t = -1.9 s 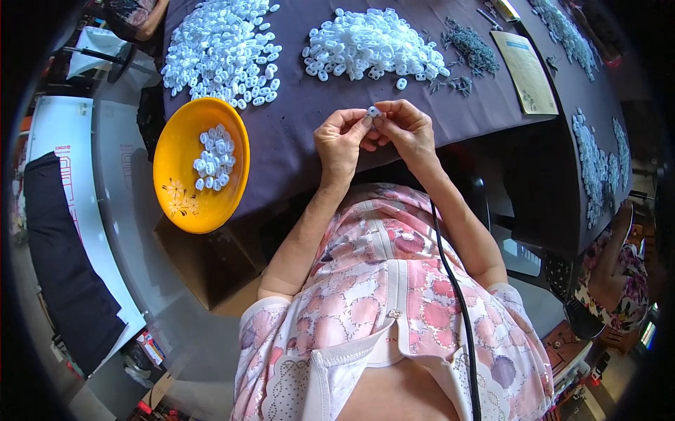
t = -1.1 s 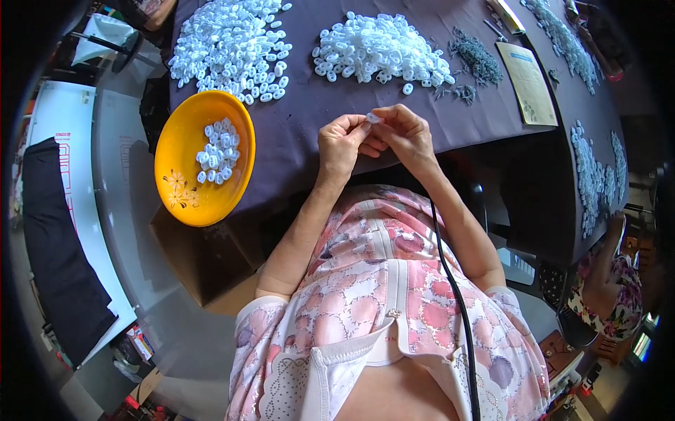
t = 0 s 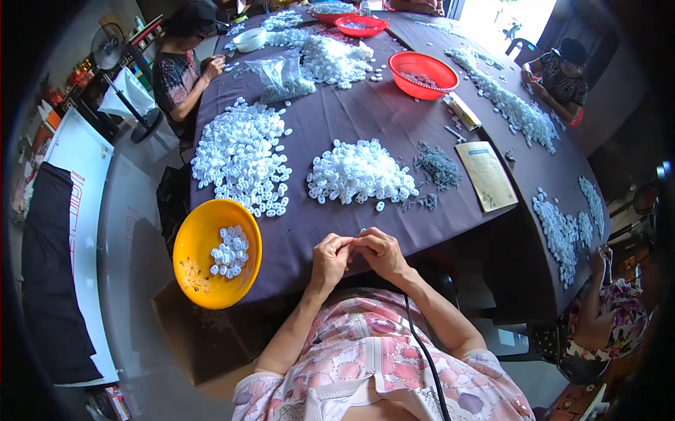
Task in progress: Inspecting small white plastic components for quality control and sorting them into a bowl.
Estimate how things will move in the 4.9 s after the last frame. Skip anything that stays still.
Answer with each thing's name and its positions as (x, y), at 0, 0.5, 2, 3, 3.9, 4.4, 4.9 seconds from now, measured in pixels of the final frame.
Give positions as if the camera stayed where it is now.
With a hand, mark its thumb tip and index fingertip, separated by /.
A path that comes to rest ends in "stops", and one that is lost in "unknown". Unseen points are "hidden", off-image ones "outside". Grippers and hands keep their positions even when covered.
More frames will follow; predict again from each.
right hand: (359, 247)/(356, 242) (359, 246)/(355, 243) (358, 236)/(355, 231) (364, 232)/(359, 227) (363, 237)/(354, 232) (361, 241)/(357, 236) (360, 245)/(357, 238)

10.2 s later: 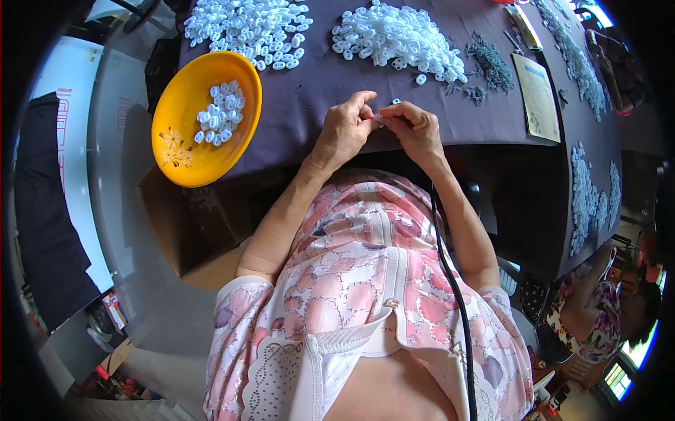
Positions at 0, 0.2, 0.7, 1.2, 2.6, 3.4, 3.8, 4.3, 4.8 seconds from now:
white oval plastic component: (378, 118) (379, 121) (375, 120) hidden (375, 123) (321, 105) (254, 105) (248, 109) (220, 139)
left hand: (376, 120)/(373, 95) (377, 122)/(375, 96) (372, 120)/(373, 108) (367, 126)/(372, 122) (369, 116)/(367, 121) (315, 106)/(316, 108) (247, 104)/(252, 108) (239, 108)/(246, 114) (209, 108)/(212, 108)
right hand: (387, 119)/(383, 115) (387, 119)/(384, 114) (384, 124)/(381, 116) (386, 129)/(381, 124) (378, 135)/(378, 113) (406, 122)/(404, 115) (405, 105)/(406, 99) stops

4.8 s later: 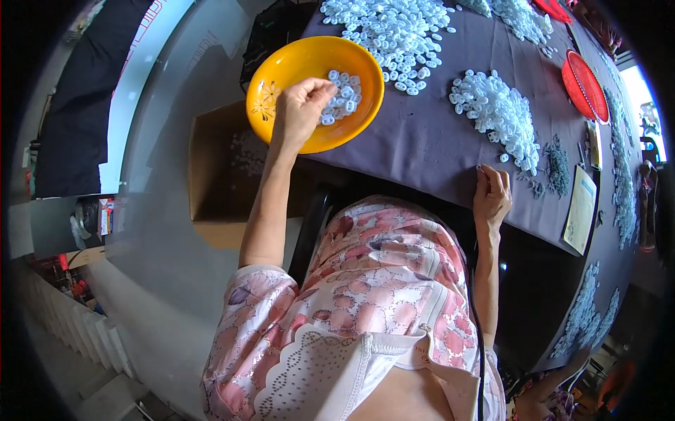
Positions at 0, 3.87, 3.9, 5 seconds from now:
right hand: (483, 171)/(484, 166) (476, 176)/(478, 171) (477, 176)/(480, 171) (517, 179)/(517, 176)

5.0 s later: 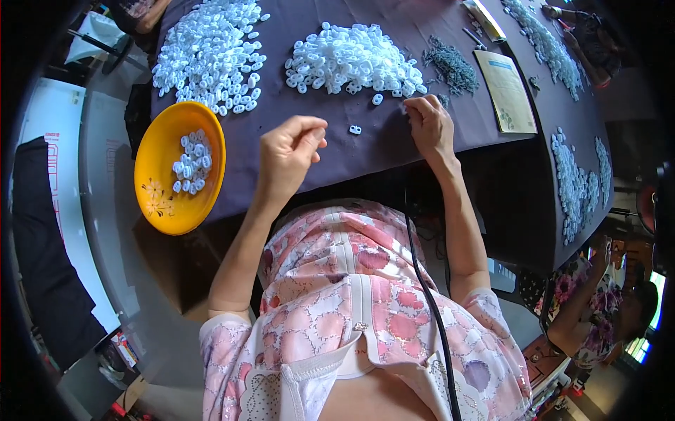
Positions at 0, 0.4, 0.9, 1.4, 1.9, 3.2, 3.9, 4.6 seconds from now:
white two-hole plastic piece: (354, 129) (357, 128) (342, 121) (339, 122) (340, 127) (340, 128) (334, 128) (333, 128)
left hand: (321, 131)/(325, 126) (351, 132)/(351, 124) (344, 119)/(345, 123) (337, 120)/(339, 121) (338, 123)/(339, 119) (341, 127)/(342, 127) (334, 126)/(336, 121) (333, 124)/(335, 121)
right hand: (411, 107)/(409, 104) (411, 105)/(412, 101) (404, 104)/(405, 103) (350, 123)/(347, 121) (349, 128)/(346, 124) (348, 130)/(347, 124) (359, 91)/(359, 87) (382, 103)/(380, 98)

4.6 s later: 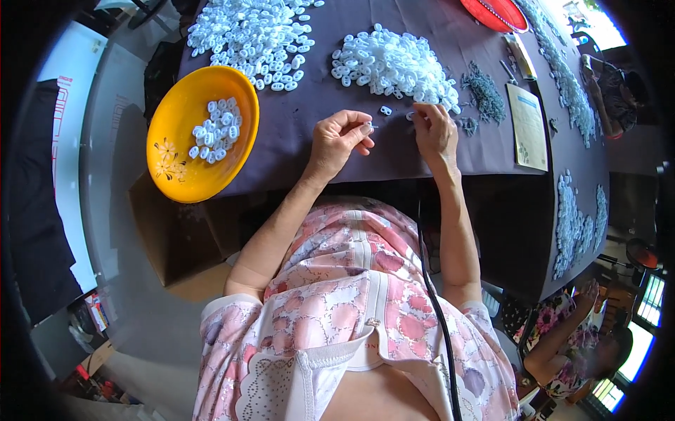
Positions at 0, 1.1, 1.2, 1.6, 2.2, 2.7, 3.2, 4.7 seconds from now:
white oval plastic piece: (410, 116) (378, 122) (381, 121) (380, 124) (380, 123) (378, 123) (374, 122) hidden
right hand: (416, 114)/(415, 109) (382, 128)/(379, 118) (383, 127)/(380, 117) (383, 125)/(377, 114) (381, 126)/(379, 113) (379, 128)/(375, 115) (377, 126)/(374, 115) (385, 142)/(382, 137)

